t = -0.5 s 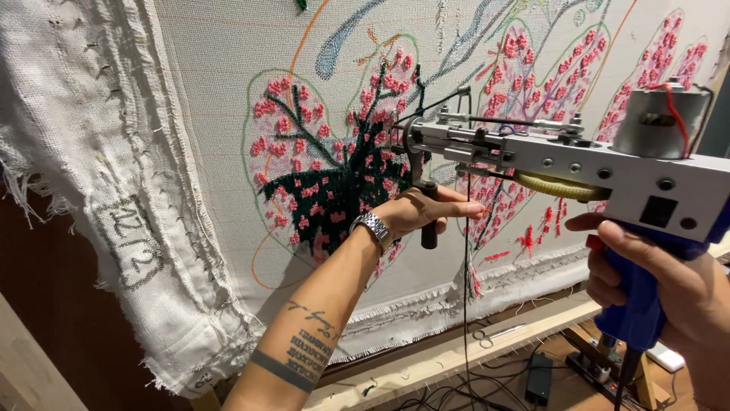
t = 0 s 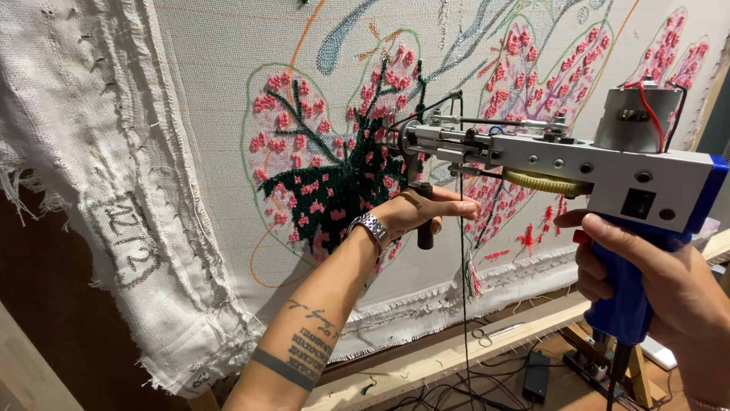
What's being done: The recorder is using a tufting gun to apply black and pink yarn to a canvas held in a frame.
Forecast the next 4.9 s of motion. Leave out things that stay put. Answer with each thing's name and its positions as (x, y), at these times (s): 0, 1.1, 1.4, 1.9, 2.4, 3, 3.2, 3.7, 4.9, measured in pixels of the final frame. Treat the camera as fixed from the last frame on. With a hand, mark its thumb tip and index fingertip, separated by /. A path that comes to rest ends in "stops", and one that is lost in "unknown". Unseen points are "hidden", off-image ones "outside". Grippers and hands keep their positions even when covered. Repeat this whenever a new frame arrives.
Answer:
blue and silver tufting gun: (579, 167) (524, 153) (527, 153) (526, 145) (566, 160) (632, 182) (628, 184) (615, 175) (542, 154)
left hand: (468, 207)/(476, 209) (446, 175)/(448, 181) (443, 172)/(445, 179) (440, 161)/(441, 169) (461, 185)/(475, 175) (507, 206)/(516, 207) (501, 206)/(512, 208) (490, 202)/(500, 207) (453, 180)/(464, 184)
right hand: (593, 220)/(564, 228) (514, 199)/(520, 216) (520, 198)/(517, 212) (516, 187)/(511, 204) (574, 215)/(549, 220) (668, 249)/(619, 259) (661, 248)/(617, 261) (639, 236)/(593, 238) (542, 206)/(532, 220)

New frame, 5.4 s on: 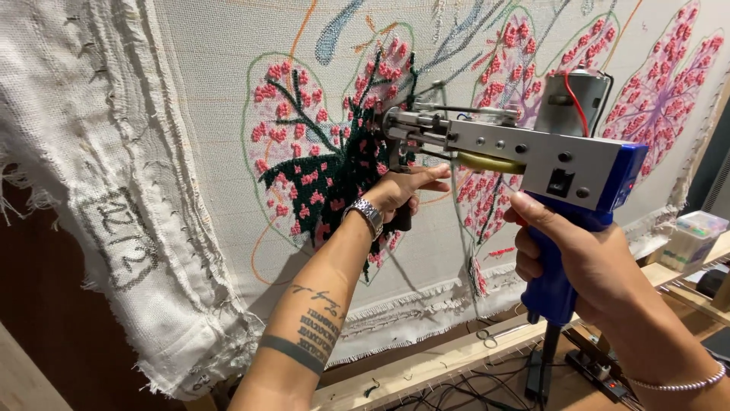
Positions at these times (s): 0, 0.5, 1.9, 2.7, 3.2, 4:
blue and silver tufting gun: (526, 152) (532, 146) (626, 174) (584, 165) (535, 157) (529, 158)
left hand: (444, 167)/(448, 176) (443, 159)/(447, 171) (495, 198)/(510, 184) (474, 214)/(466, 220) (462, 185)/(455, 198) (450, 176)/(448, 176)
right hand: (519, 198)/(514, 217) (525, 188)/(516, 207) (656, 243)/(602, 247) (602, 222)/(572, 232) (534, 208)/(527, 220) (518, 204)/(510, 224)

